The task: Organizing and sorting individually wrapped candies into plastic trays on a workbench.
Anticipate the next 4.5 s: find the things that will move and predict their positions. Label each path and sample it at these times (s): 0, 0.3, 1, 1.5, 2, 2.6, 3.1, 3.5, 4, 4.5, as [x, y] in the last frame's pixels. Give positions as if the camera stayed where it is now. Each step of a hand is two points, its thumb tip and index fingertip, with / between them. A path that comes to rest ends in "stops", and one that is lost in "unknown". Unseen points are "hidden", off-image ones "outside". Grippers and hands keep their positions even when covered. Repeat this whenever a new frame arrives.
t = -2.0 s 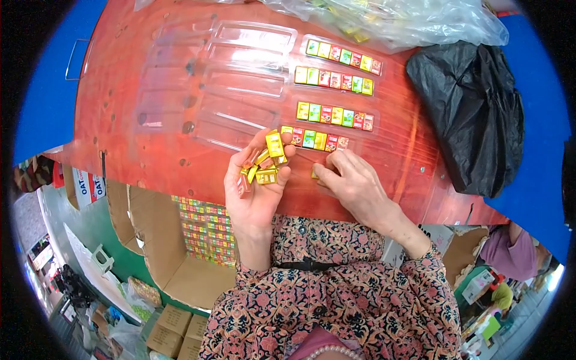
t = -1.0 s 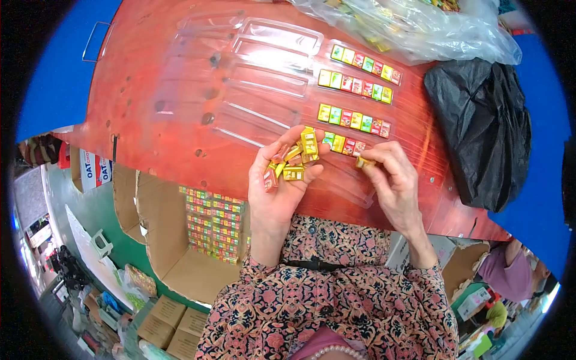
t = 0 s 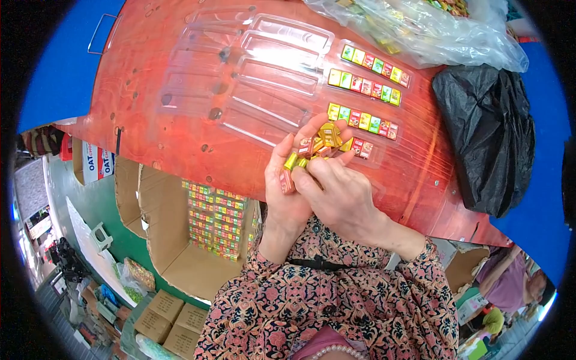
handful of wrapped candies: [313, 148] [313, 151] [318, 156] [323, 154] [281, 156] [264, 162] [288, 168] [294, 165] [301, 178] [301, 162]
yellow-gold wrapped candy: hidden hidden hidden hidden [371, 152] [367, 157] [339, 173] [341, 165] [343, 167] [345, 168]
yellow wrapped candy: hidden [325, 176] [374, 152] [372, 151] hidden hidden [375, 147] stops
left hand: [289, 135]/[326, 114] [291, 136]/[324, 115] [305, 138]/[324, 125] [312, 136]/[331, 125] [258, 140]/[286, 124] [240, 149]/[267, 130] [267, 151]/[296, 137] [272, 152]/[301, 133] [288, 152]/[320, 130] [281, 148]/[309, 132]
right hand: [309, 190]/[297, 172] [328, 190]/[335, 178] [381, 167]/[383, 160] [382, 162]/[383, 155] [377, 148]/[369, 141] [371, 157]/[369, 148] [345, 177]/[348, 167] [347, 168]/[349, 159] [319, 172]/[318, 157] [367, 177]/[367, 166]

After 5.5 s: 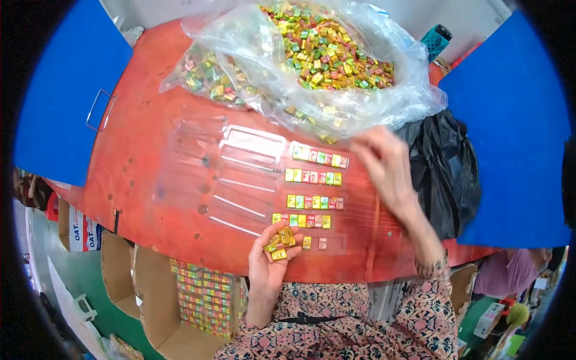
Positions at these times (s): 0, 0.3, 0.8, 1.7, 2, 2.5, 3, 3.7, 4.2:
handful of wrapped candies: [279, 244] [257, 242] [245, 224] [248, 222] [245, 223] [246, 226] [248, 224] [252, 224] [249, 237]
left hand: [265, 233]/[282, 223] [250, 228]/[254, 223] [234, 211]/[241, 207] [236, 210]/[244, 207] [236, 212]/[242, 207] [236, 212]/[243, 208] [237, 211]/[244, 209] [241, 212]/[248, 208] [238, 223]/[247, 219]
right hand: [360, 148]/[360, 140] [346, 61]/[350, 59] [301, 38]/[315, 36] [373, 65]/[372, 58] [374, 68]/[376, 61] [374, 63]/[374, 62] [371, 50]/[370, 58] [324, 47]/[328, 46] [333, 38]/[335, 40]

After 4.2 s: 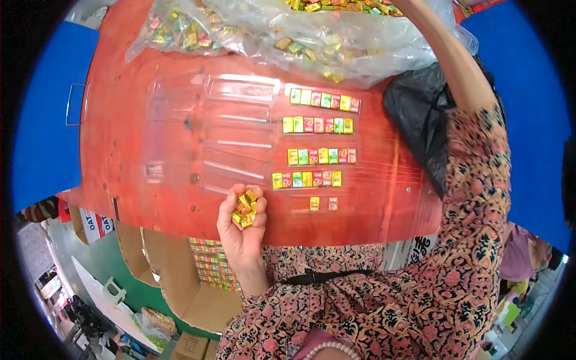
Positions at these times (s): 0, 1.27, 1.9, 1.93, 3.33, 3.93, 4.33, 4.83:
handful of wrapped candies: [245, 209] [291, 235] [291, 233] [291, 233] [293, 230] [294, 231] [293, 230] [297, 235]
red wrapped candy: hidden [325, 205] [312, 207] stops
red wrapped candy: hidden hidden [349, 203] [348, 203] [332, 203] [339, 203] stops
left hand: [230, 194]/[241, 187] [279, 221]/[292, 213] [279, 221]/[294, 211] [279, 221]/[294, 211] [281, 218]/[297, 208] [281, 218]/[297, 208] [273, 218]/[300, 207] [285, 217]/[304, 204]
right hand: outside [335, 203]/[336, 197] [351, 201]/[353, 195] [351, 201]/[353, 196] [345, 208]/[342, 200] [349, 215]/[338, 206] [329, 226]/[326, 218] [309, 236]/[303, 231]

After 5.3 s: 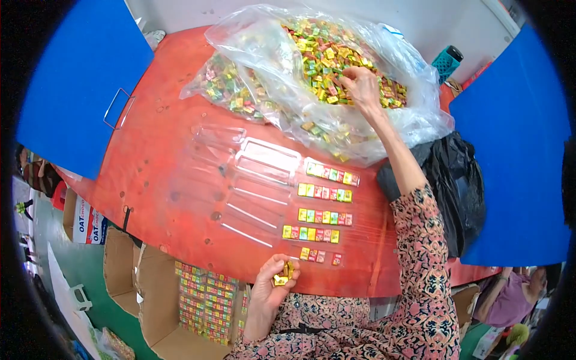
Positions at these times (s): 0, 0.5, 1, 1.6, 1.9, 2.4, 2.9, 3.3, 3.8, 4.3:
handful of wrapped candies: [284, 274] [276, 263] [279, 261] [276, 270] [274, 263] [289, 277] [292, 278] [293, 279] stops
green wrapped candy: hidden hidden hidden hidden hidden [338, 255] [331, 249] [327, 254] hidden hidden
left hand: [280, 263]/[284, 259] [272, 252]/[277, 249] [273, 249]/[280, 246] [270, 257]/[276, 256] [268, 251]/[275, 250] [286, 264]/[294, 263] [288, 264]/[295, 262] [291, 266]/[297, 265] [286, 271]/[295, 267] [284, 269]/[295, 265]
right hand: [341, 78]/[345, 73] [330, 72]/[331, 67] [316, 70]/[318, 69] [310, 76]/[311, 74] [317, 62]/[320, 60] [347, 254]/[342, 248] [338, 256]/[329, 250] [337, 256]/[337, 250] [317, 259]/[313, 250] [309, 249]/[306, 240]

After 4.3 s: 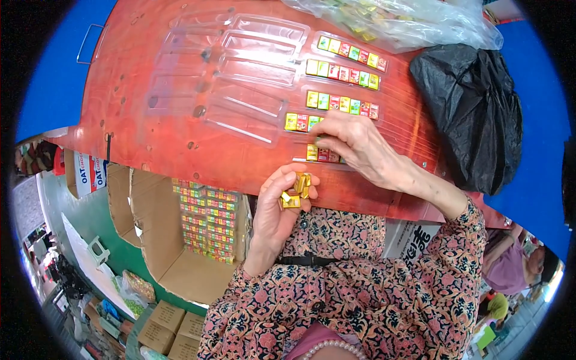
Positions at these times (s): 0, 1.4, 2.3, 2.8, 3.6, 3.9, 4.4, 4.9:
handful of wrapped candies: [296, 190] [297, 193] [290, 189] [288, 197] [292, 191] [292, 190] [292, 183] [288, 176]
green wrapped candy: [320, 138] [312, 153] stops
yellow wrapped candy: hidden hidden [302, 179] [316, 149] [307, 155] [308, 152] [312, 150] [304, 149]
left hand: [289, 172]/[304, 167] [292, 175]/[302, 170] [270, 170]/[300, 157] [278, 179]/[298, 168] [293, 178]/[302, 167] [293, 177]/[300, 165] [302, 175]/[306, 159] [299, 169]/[300, 151]
right hand: [324, 146]/[320, 133] [337, 112]/[316, 107] [317, 189]/[310, 169] [320, 160]/[321, 142] [313, 164]/[311, 146] [312, 161]/[313, 143] [330, 145]/[329, 136] [317, 156]/[320, 143]

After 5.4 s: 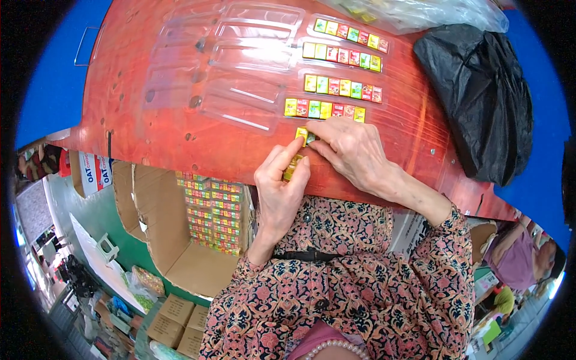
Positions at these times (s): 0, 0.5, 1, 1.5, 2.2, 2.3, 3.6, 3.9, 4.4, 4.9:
handful of wrapped candies: [292, 167] [293, 168] [294, 169] [296, 169] hidden hidden [299, 183] stops
clear plastic candy tray: [339, 146] [339, 146] [339, 146] [339, 146] [339, 146] [339, 146] [339, 146] [339, 146] [339, 146] [361, 146]
red wrapped candy: [380, 152] [380, 152] [380, 152] [380, 152] [380, 152] [380, 152] [380, 152] [380, 152] [380, 152] [385, 141]
green wrapped candy: [311, 138] [311, 137] [316, 139] [321, 136] [329, 137] [330, 137] [328, 144] hidden hidden hidden
left hand: [302, 160]/[302, 138] [305, 161]/[303, 138] [305, 162]/[301, 137] [306, 161]/[302, 140] [311, 154]/[314, 139] [311, 155]/[314, 139] [311, 175]/[308, 159] [307, 174]/[302, 162] [306, 171]/[303, 158] [308, 170]/[304, 157]
right hand: [319, 144]/[318, 131] [328, 148]/[330, 138] [320, 145]/[328, 137] [326, 143]/[327, 132] [341, 154]/[329, 142] [342, 155]/[330, 142] [336, 150]/[340, 137] [306, 146]/[315, 136] [307, 148]/[310, 140] [310, 136]/[307, 127]

